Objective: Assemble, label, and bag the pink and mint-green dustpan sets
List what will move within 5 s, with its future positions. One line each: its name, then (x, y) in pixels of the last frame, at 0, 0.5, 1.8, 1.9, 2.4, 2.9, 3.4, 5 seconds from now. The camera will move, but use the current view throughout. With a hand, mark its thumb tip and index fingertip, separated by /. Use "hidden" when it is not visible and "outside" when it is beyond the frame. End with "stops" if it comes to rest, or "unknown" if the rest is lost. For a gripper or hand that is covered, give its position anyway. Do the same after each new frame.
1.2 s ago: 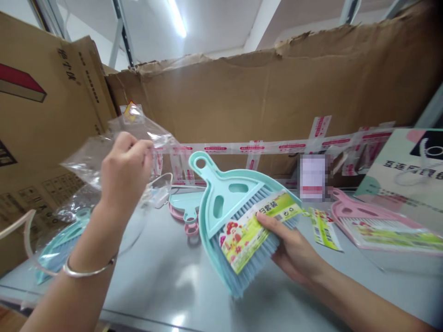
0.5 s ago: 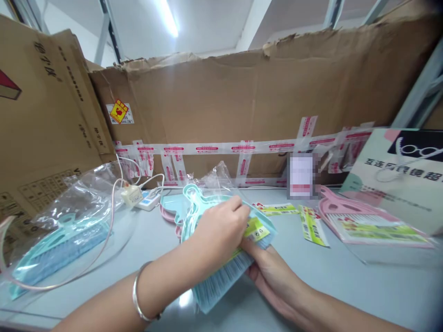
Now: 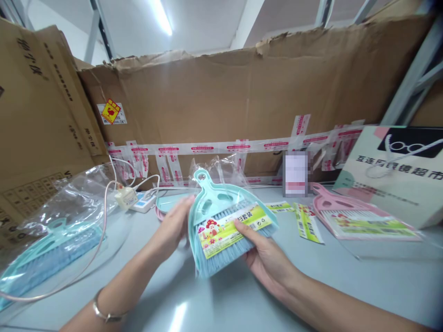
mint-green dustpan and brush set with label: (227, 223) (230, 221) (216, 212) (214, 210) (217, 203) (220, 191) (218, 198) (380, 218)
clear plastic bag: (223, 189) (226, 195) (217, 200) (216, 199) (217, 197) (219, 194) (218, 200) (380, 222)
left hand: (195, 197)/(196, 194) (204, 210)/(207, 203) (195, 231)/(204, 204) (194, 228)/(202, 203) (189, 217)/(198, 203) (184, 213)/(188, 188) (196, 215)/(192, 214) (200, 216)/(200, 211)
right hand: (235, 221)/(233, 209) (236, 219)/(236, 209) (238, 216)/(233, 207) (240, 221)/(232, 204) (239, 213)/(232, 206) (240, 205)/(243, 211) (246, 204)/(239, 194) (410, 223)/(411, 222)

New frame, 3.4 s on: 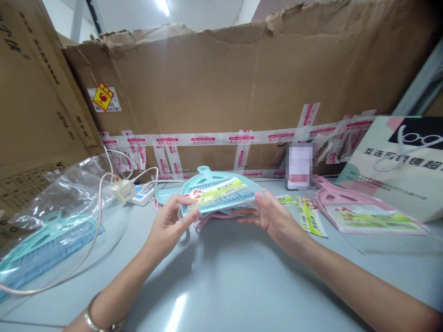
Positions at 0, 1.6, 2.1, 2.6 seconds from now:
mint-green dustpan and brush set with label: (221, 192) (386, 212) (377, 214) (363, 216)
clear plastic bag: (221, 194) (386, 216) (377, 218) (365, 220)
left hand: (198, 210)/(193, 209) (202, 210)/(202, 205) (202, 212)/(205, 211) (181, 196)/(189, 198)
right hand: (252, 198)/(243, 188) (419, 218)/(419, 216) unknown

